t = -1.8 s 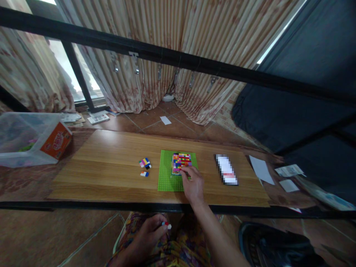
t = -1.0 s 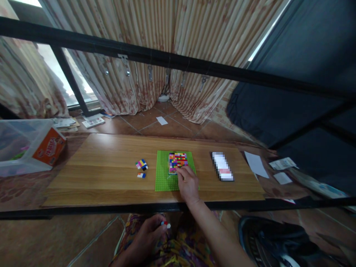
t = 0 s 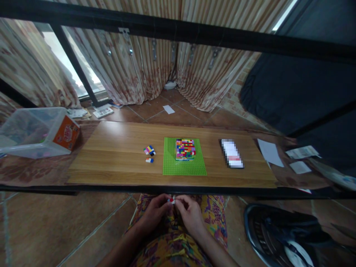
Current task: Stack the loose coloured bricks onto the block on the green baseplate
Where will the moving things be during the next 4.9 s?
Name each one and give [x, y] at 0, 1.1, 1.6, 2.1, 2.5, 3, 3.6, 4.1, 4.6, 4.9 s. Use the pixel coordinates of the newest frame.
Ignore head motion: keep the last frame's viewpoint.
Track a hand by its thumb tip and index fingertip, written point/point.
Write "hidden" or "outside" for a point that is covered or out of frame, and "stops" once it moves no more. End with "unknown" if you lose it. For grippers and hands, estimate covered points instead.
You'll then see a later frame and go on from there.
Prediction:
small white brick: [174, 202] [179, 192] [190, 158] [186, 152] [185, 154] [185, 154] hidden hidden hidden hidden
small white brick: hidden hidden hidden hidden hidden [168, 181] [170, 153] [169, 154] [168, 161] [168, 161]
small red brick: [171, 200] [171, 200] [171, 200] [171, 201] [170, 200] [166, 179] [168, 152] [168, 153] [167, 158] [167, 160]
left hand: [173, 203]/[173, 205] [173, 204]/[172, 207] [173, 204]/[171, 208] [173, 204]/[171, 208] [173, 203]/[171, 207] [167, 182]/[167, 185] [170, 156]/[170, 155] [170, 157]/[168, 156] [168, 161]/[167, 161] [168, 161]/[167, 162]
right hand: [176, 200]/[173, 202] [180, 192]/[177, 194] [191, 159]/[190, 159] [188, 156]/[183, 154] [187, 155]/[182, 155] [187, 155]/[183, 156] [187, 159]/[182, 156] [176, 161]/[173, 157] [168, 161]/[166, 165] [169, 162]/[167, 167]

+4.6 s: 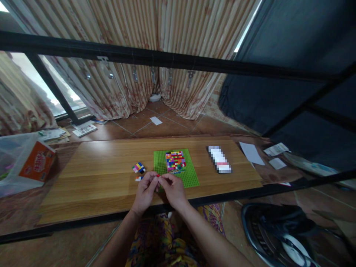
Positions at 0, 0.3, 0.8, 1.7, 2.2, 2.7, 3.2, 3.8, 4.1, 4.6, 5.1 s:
small white brick: [160, 177] [160, 178] [167, 179] [175, 179] [182, 169] [178, 169] [180, 168] [180, 166] [181, 166] [184, 161] hidden
right hand: [160, 178]/[158, 182] [161, 179]/[159, 185] [168, 180]/[166, 181] [176, 179]/[174, 181] [183, 169]/[181, 170] [179, 168]/[179, 170] [181, 168]/[178, 171] [181, 166]/[179, 168] [180, 165]/[181, 169] [184, 160]/[182, 162] [171, 158]/[170, 150]

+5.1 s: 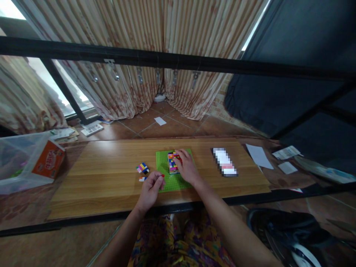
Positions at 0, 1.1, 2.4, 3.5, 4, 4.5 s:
small red brick: [163, 176] [165, 179] [185, 173] [185, 173] [183, 169] [183, 169]
right hand: [175, 159]/[174, 151] [166, 180]/[165, 183] [186, 176]/[184, 174] [188, 175]/[184, 174] [186, 173]/[181, 170] [185, 171]/[181, 172]

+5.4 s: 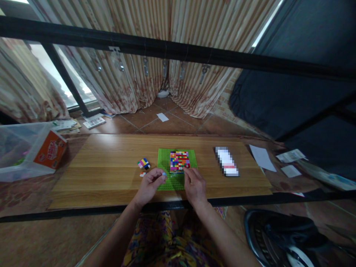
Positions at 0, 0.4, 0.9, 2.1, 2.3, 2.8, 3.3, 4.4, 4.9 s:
small pale blue brick: [164, 174] [164, 175] [167, 176] [184, 176] [184, 177] [185, 177] [186, 177] [186, 168] [187, 169]
right hand: [187, 173]/[181, 169] [181, 175]/[176, 170] [169, 179]/[164, 175] [187, 178]/[182, 176] [187, 178]/[182, 176] [188, 178]/[184, 175] [189, 179]/[185, 175] [188, 169]/[184, 169] [188, 171]/[183, 170]

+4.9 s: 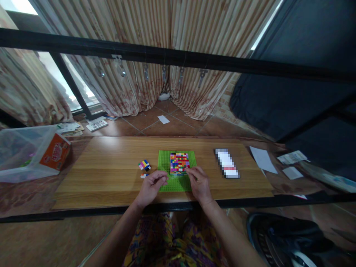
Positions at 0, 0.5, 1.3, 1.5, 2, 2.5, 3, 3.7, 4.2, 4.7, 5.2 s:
blue and white brick stack: [144, 176] [144, 178] [169, 189] [170, 189] [172, 185] [174, 185] [163, 179] [159, 179] stops
small orange brick: hidden hidden [165, 190] [167, 189] [175, 185] [178, 185] [189, 178] [189, 169] [189, 168] stops
left hand: [167, 178]/[168, 176] [145, 179]/[143, 173] [171, 193]/[171, 193] [173, 192]/[172, 191] [174, 189]/[172, 182] [175, 189]/[173, 181] [165, 181]/[163, 179] [161, 181]/[160, 179] stops
right hand: [189, 172]/[183, 171] [189, 182]/[184, 178] [173, 191]/[170, 188] [175, 190]/[172, 188] [173, 191]/[170, 191] [177, 188]/[175, 188] [189, 179]/[188, 179] [190, 169]/[189, 170] [188, 169]/[189, 170] [191, 164]/[189, 168] [189, 165]/[188, 167]

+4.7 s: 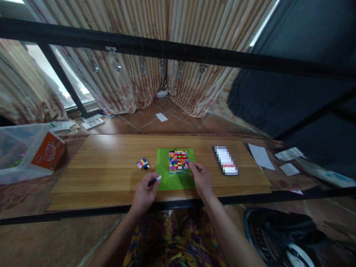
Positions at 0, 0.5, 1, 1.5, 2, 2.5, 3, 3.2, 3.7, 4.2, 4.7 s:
small white brick: [160, 177] [160, 176] [160, 178] [162, 180] [161, 182] [162, 180] [163, 181] [164, 181] [177, 152] [170, 152] [169, 151]
left hand: [160, 181]/[160, 178] [160, 181]/[160, 179] [159, 182]/[160, 179] [159, 183]/[159, 177] [160, 184]/[160, 178] [161, 184]/[163, 184] [161, 185]/[162, 186] stops
right hand: [190, 162]/[188, 166] [188, 163]/[187, 166] [181, 175]/[177, 176] [162, 181]/[161, 182] [163, 181]/[162, 183] [164, 181]/[162, 183] [163, 182]/[162, 185] [164, 182]/[162, 185] [179, 152]/[176, 155] [170, 150]/[170, 155] [170, 151]/[172, 157]

